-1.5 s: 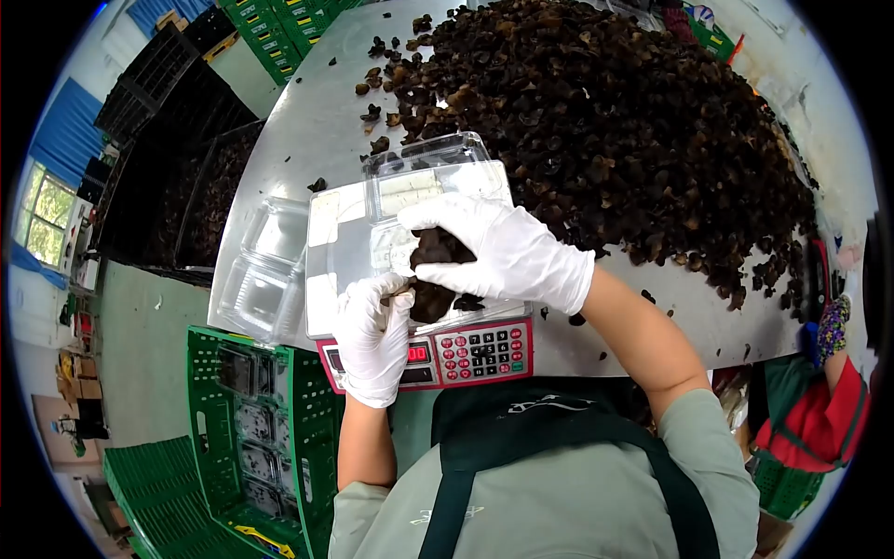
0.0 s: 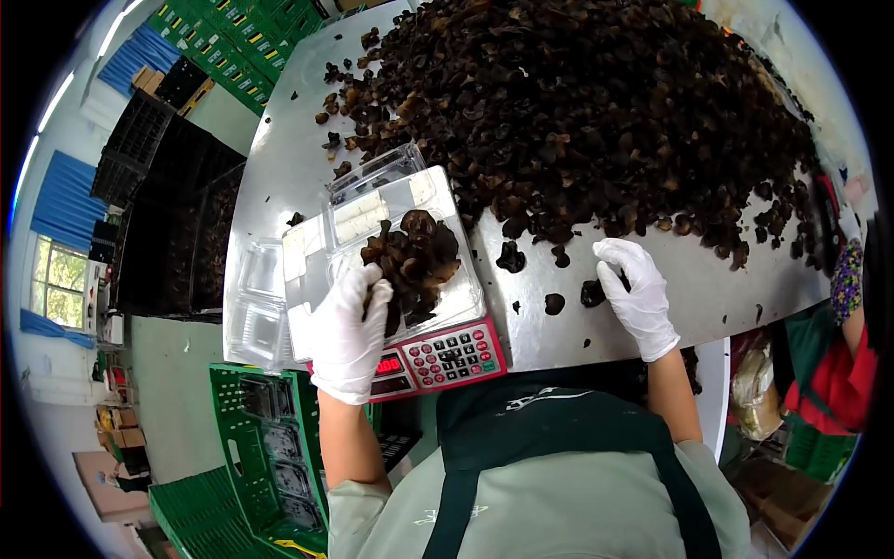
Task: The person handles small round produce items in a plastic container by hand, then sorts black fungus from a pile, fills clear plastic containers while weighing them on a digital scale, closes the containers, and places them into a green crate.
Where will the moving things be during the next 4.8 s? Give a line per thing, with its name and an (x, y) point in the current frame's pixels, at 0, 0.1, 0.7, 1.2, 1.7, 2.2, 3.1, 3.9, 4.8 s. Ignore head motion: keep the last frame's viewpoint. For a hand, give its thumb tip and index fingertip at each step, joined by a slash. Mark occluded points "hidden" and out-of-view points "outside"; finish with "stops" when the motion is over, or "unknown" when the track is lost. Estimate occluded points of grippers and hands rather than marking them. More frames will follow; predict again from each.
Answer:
small clump of black fungus: hidden hidden hidden (455, 259) (647, 298) hidden hidden hidden hidden
brown piece of fungus: hidden hidden hidden (367, 281) (525, 289) hidden hidden hidden hidden
handful of black fungus: hidden hidden hidden hidden hidden hidden (529, 217) (406, 236) (414, 268)
left hand: (382, 287)/(372, 270) (362, 290)/(355, 281) (325, 274)/(332, 275) (373, 275)/(369, 260) (526, 304)/(521, 248) (665, 424)/(690, 377) (533, 391)/(546, 367) (349, 323)/(330, 271) (387, 190)/(399, 148)
right hand: (604, 269)/(602, 253) (609, 271)/(607, 256) (574, 268)/(569, 246) (467, 262)/(436, 238) (670, 266)/(627, 271) (740, 345)/(741, 331) (536, 228)/(538, 206) (366, 324)/(355, 285) (564, 240)/(565, 221)

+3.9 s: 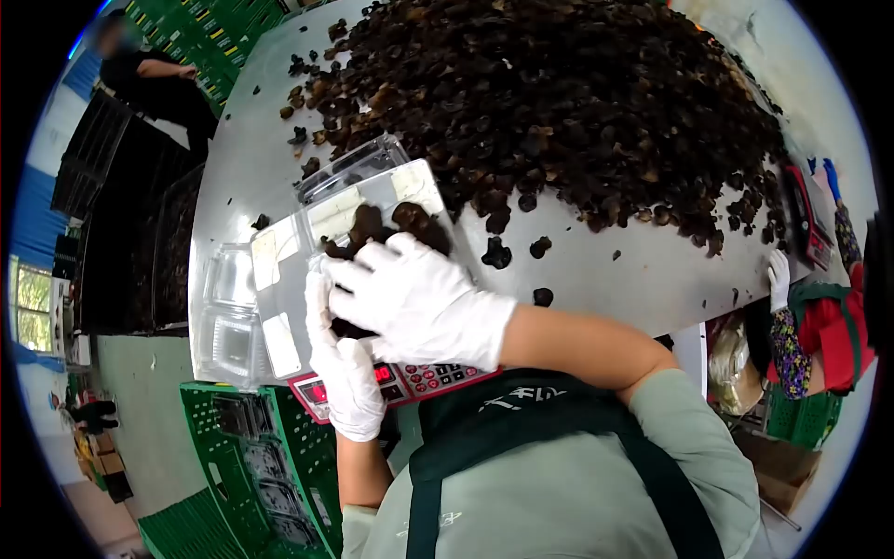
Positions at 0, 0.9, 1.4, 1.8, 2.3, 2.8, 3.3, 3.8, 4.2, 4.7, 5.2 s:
clear plastic clamshell container: (377, 231) (395, 255) (389, 259) (395, 258) (380, 250) stops
handful of black fungus: (391, 235) (400, 269) hidden hidden hidden hidden hidden hidden hidden hidden hidden
few pieces of black fungus: hidden hidden hidden hidden (557, 171) (570, 179) (583, 192) (434, 204) (387, 243) hidden hidden
left hand: (347, 338)/(313, 279) (370, 186)/(383, 140) (384, 187)/(380, 143) (360, 177)/(362, 172) (336, 293)/(326, 256) (260, 325)/(252, 295) (247, 345)/(238, 318) (350, 327)/(314, 271) (381, 327)/(337, 262) (393, 348)/(333, 273) (245, 352)/(198, 311)
right hand: (361, 336)/(345, 293) (556, 234)/(556, 215) (518, 175)/(518, 134) (534, 163)/(531, 149) (555, 151)/(554, 142) (567, 170)/(557, 144) (581, 179)/(569, 154) (445, 211)/(410, 188) (412, 248)/(342, 221) (489, 211)/(469, 180) (579, 263)/(564, 242)

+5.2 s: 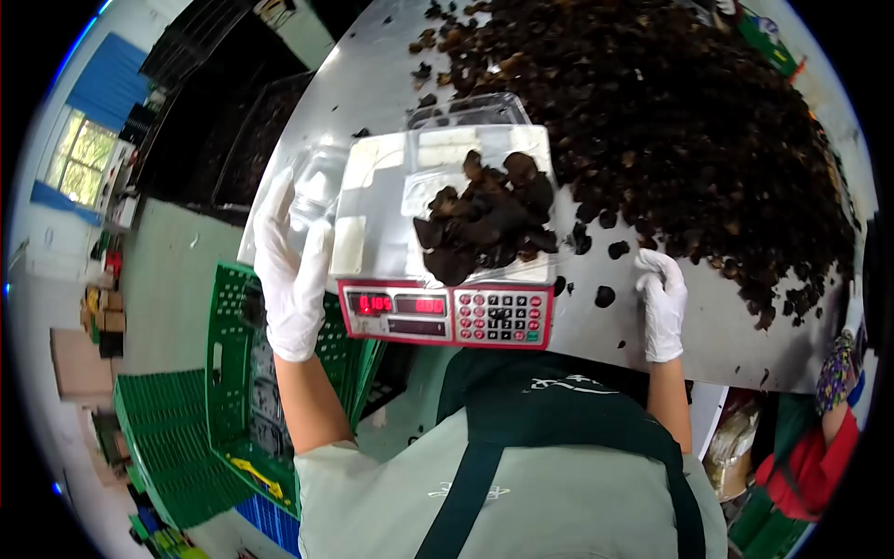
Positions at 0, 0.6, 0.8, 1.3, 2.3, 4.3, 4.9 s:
clear plastic clamshell container: (479, 196) (477, 194) (480, 187) (478, 173) (485, 218) (265, 358) (259, 361)
left hand: (326, 225)/(291, 174) (416, 125)/(387, 97) (414, 122)/(396, 93) (393, 141)/(391, 115) (418, 271)/(416, 227) (267, 371)/(254, 376) (333, 233)/(320, 211)
right hand: (648, 278)/(642, 252) (644, 284)/(638, 272) (643, 284)/(637, 272) (453, 290)/(464, 277) (566, 228)/(548, 204) (679, 258)/(674, 244) (661, 278)/(660, 266)

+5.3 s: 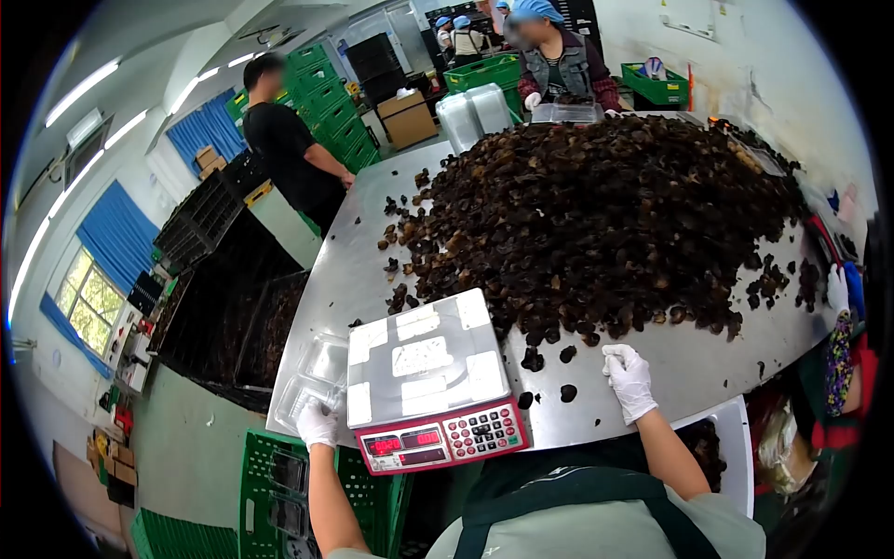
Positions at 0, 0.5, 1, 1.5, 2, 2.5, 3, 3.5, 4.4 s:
clear plastic clamshell container: (314, 380) (310, 340) (422, 362) (417, 368) stops
left hand: (336, 411)/(326, 412) (324, 390)/(321, 377) (463, 417)/(449, 385) (583, 437)/(599, 421) (582, 429)/(596, 422) (589, 422)/(588, 409) (571, 442)/(589, 422) (574, 445)/(587, 429) (580, 430)/(579, 429)
right hand: (609, 358)/(604, 351) (607, 357)/(603, 352) (608, 358)/(604, 354) (611, 356)/(607, 353) (604, 369)/(598, 366) (592, 381)/(593, 373) (604, 372)/(597, 371) (603, 369)/(597, 366) (604, 216)/(607, 190)

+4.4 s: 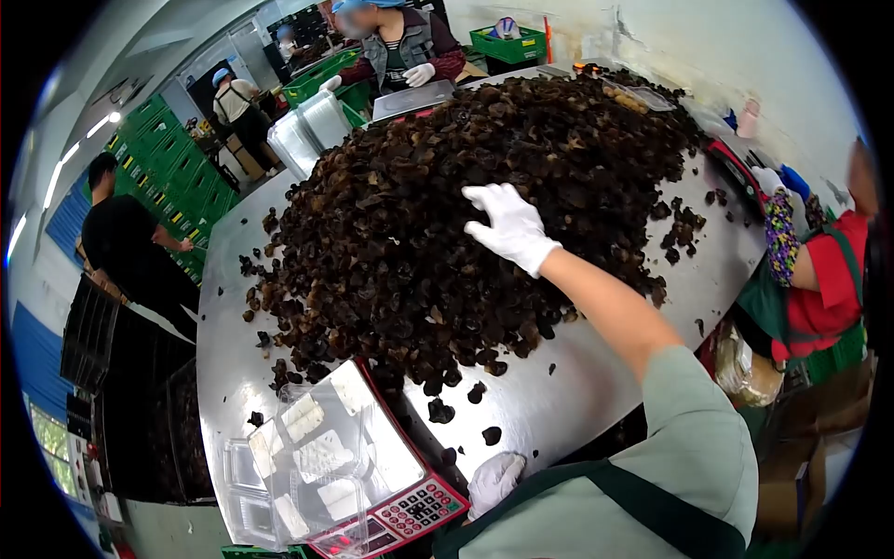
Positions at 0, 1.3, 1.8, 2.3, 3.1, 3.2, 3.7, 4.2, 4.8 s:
brown piece of fungus: hidden (463, 241) (632, 352) hidden hidden hidden hidden hidden hidden
handful of black fungus: hidden hidden hidden hidden hidden hidden (537, 284) (513, 302) (410, 356)
left hand: (520, 467)/(518, 465) (513, 461)/(510, 473) (515, 473)/(518, 462) (516, 466)/(522, 456) (512, 468)/(519, 457) (512, 468)/(518, 458) (510, 468)/(519, 456) (516, 487)/(532, 474) (326, 541)/(321, 528)
right hand: (472, 227)/(469, 193) (467, 217)/(441, 230) (630, 345)/(621, 346) (536, 345)/(517, 286) (532, 300)/(536, 276) (534, 293)/(538, 251) (534, 292)/(522, 272) (498, 279)/(494, 279) (395, 342)/(380, 354)

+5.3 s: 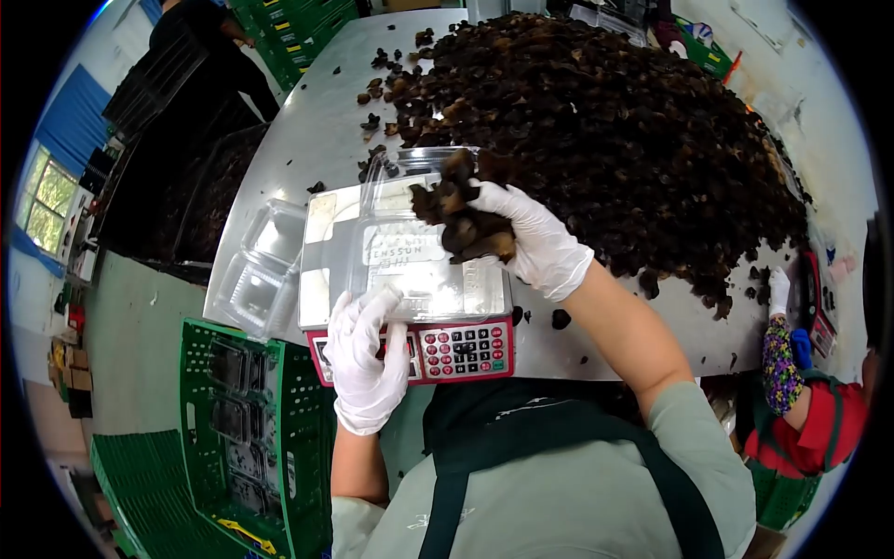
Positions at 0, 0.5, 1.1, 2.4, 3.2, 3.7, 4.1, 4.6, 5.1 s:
handful of black fungus: (464, 212) (426, 261) (434, 267) stops
dark piece of fungus: hidden hidden hidden hidden hidden hidden (654, 252) (687, 332) hidden
left hand: (386, 330)/(392, 298) (386, 300)/(372, 240) (398, 295)/(392, 234) (469, 264)/(462, 239) (413, 239)/(428, 220) (401, 249)/(400, 230) (407, 257)/(406, 234) (441, 254)/(442, 233) (422, 260)/(413, 227)
right hand: (472, 184)/(453, 182) (436, 281)/(405, 201) (486, 229)/(456, 173) (511, 269)/(509, 222) (691, 304)/(694, 283) (628, 272)/(639, 244) (657, 240)/(654, 237) (691, 323)/(686, 324) (622, 247)/(640, 193)

